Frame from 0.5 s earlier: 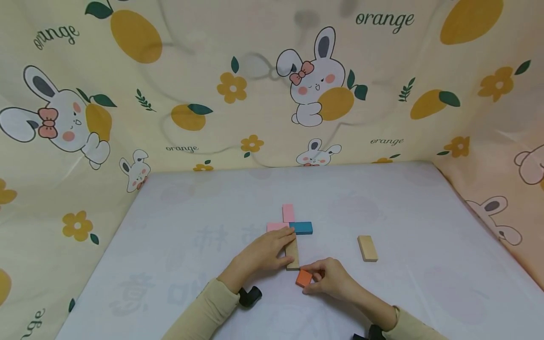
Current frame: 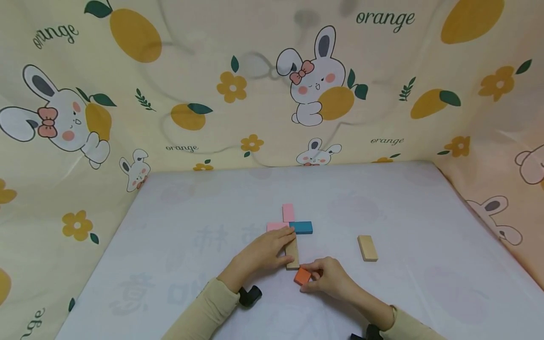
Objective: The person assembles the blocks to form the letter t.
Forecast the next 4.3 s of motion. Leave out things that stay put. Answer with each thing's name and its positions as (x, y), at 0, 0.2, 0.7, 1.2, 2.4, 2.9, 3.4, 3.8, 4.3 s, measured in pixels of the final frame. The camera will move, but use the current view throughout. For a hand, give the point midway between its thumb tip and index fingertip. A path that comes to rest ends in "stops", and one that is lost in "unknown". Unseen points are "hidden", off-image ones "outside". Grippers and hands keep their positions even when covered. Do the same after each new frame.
right hand: (307, 278) (307, 278) (308, 278) (307, 279) (321, 269) (330, 260) (339, 253) (346, 246) (358, 242)

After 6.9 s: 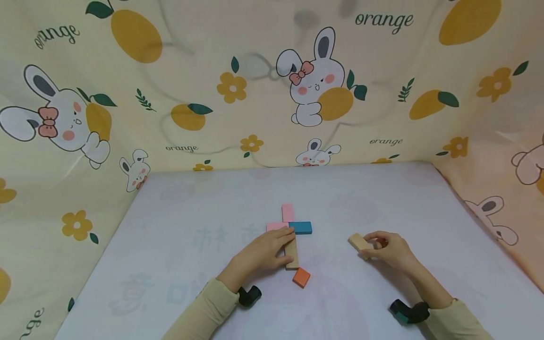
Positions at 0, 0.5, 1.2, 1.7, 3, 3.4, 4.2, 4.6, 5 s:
plain wooden rectangular block: (361, 246) (361, 245) (359, 244) (357, 244) (343, 250) (341, 253) (336, 255) (335, 257) (334, 258)
right hand: (369, 247) (367, 246) (367, 246) (364, 244) (350, 250) (348, 252) (344, 256) stops

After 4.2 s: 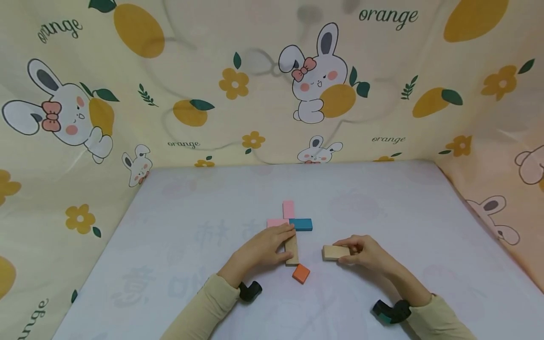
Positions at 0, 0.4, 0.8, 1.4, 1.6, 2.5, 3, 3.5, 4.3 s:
plain wooden rectangular block: (337, 252) (336, 254) (334, 255) (332, 259) (331, 260) (329, 265) (328, 268) (327, 271) hidden
right hand: (344, 253) (343, 254) (341, 256) (339, 259) (337, 260) (335, 265) (335, 268) (334, 271) unknown

